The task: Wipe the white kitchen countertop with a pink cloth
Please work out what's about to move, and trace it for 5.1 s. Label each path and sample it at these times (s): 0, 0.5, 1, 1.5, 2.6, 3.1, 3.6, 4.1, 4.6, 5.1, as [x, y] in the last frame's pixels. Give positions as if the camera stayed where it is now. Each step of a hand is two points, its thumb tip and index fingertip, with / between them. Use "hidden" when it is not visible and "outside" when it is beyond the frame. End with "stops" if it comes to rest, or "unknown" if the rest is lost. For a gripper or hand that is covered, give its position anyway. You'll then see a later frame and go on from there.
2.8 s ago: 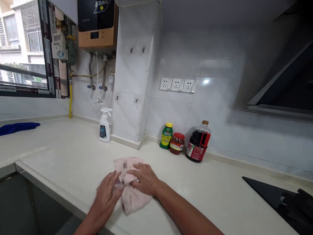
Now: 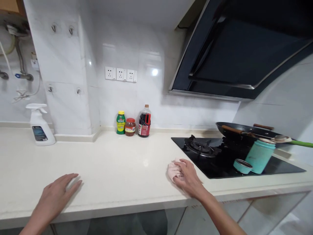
pink cloth: [176, 172] [195, 184] [157, 179] [122, 174] [105, 201] [213, 198] [204, 190] [195, 183] [197, 180] [191, 179]
left hand: [78, 182]/[77, 177] [79, 183]/[78, 178] [80, 184]/[78, 178] [78, 183]/[78, 179] [100, 178]/[101, 173] [101, 184]/[100, 178] stops
right hand: [178, 177]/[176, 165] [197, 189]/[193, 180] unknown

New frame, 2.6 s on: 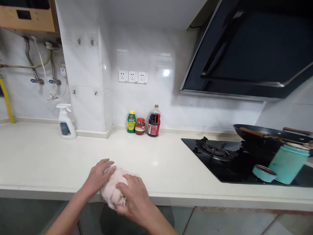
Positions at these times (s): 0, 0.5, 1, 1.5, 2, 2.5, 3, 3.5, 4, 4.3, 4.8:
pink cloth: [116, 188] [224, 201] [214, 192] [204, 184] [206, 180] [200, 179] [186, 156] [134, 154] [159, 161] [175, 151] [137, 144]
left hand: [113, 168]/[113, 165] [114, 174]/[113, 169] [113, 174]/[112, 168] [113, 174]/[112, 168] [113, 173]/[112, 169] [113, 175]/[112, 169] [114, 175]/[113, 169] [111, 172]/[111, 166] [111, 172]/[111, 167] [113, 174]/[113, 166] [110, 173]/[111, 165]
right hand: [118, 210]/[118, 189] [231, 222]/[227, 208] unknown

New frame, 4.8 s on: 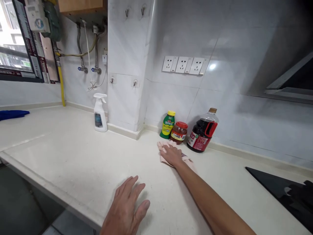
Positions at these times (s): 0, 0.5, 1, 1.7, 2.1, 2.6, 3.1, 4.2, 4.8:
pink cloth: [174, 155] [144, 193] [217, 188] outside outside outside outside outside outside
left hand: [143, 203]/[145, 188] [132, 190]/[134, 175] [141, 196]/[141, 187] [145, 196]/[140, 185] [147, 199]/[142, 187] [147, 199]/[144, 185] [142, 194]/[143, 187] [142, 194]/[144, 187] [145, 207]/[144, 189]
right hand: [162, 152]/[163, 147] [124, 208]/[118, 184] [204, 181]/[200, 172] outside outside outside outside/[136, 226] [201, 198]/[202, 182] outside/[183, 205]

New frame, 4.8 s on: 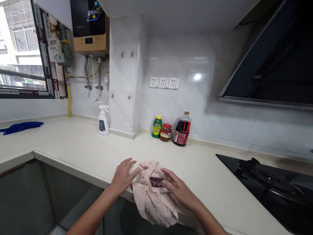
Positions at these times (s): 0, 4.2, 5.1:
pink cloth: [153, 192] [78, 201] outside
left hand: [138, 172]/[138, 165] [70, 188]/[80, 188] [47, 230]/[46, 232]
right hand: [164, 184]/[161, 171] [83, 214]/[84, 210] [74, 234]/[71, 232]

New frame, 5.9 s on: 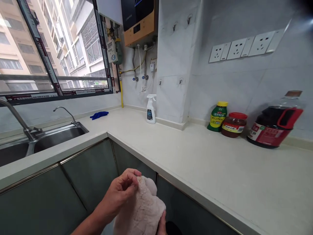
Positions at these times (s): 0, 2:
pink cloth: [141, 209] [173, 148]
left hand: [140, 183]/[136, 190] [189, 140]/[178, 138]

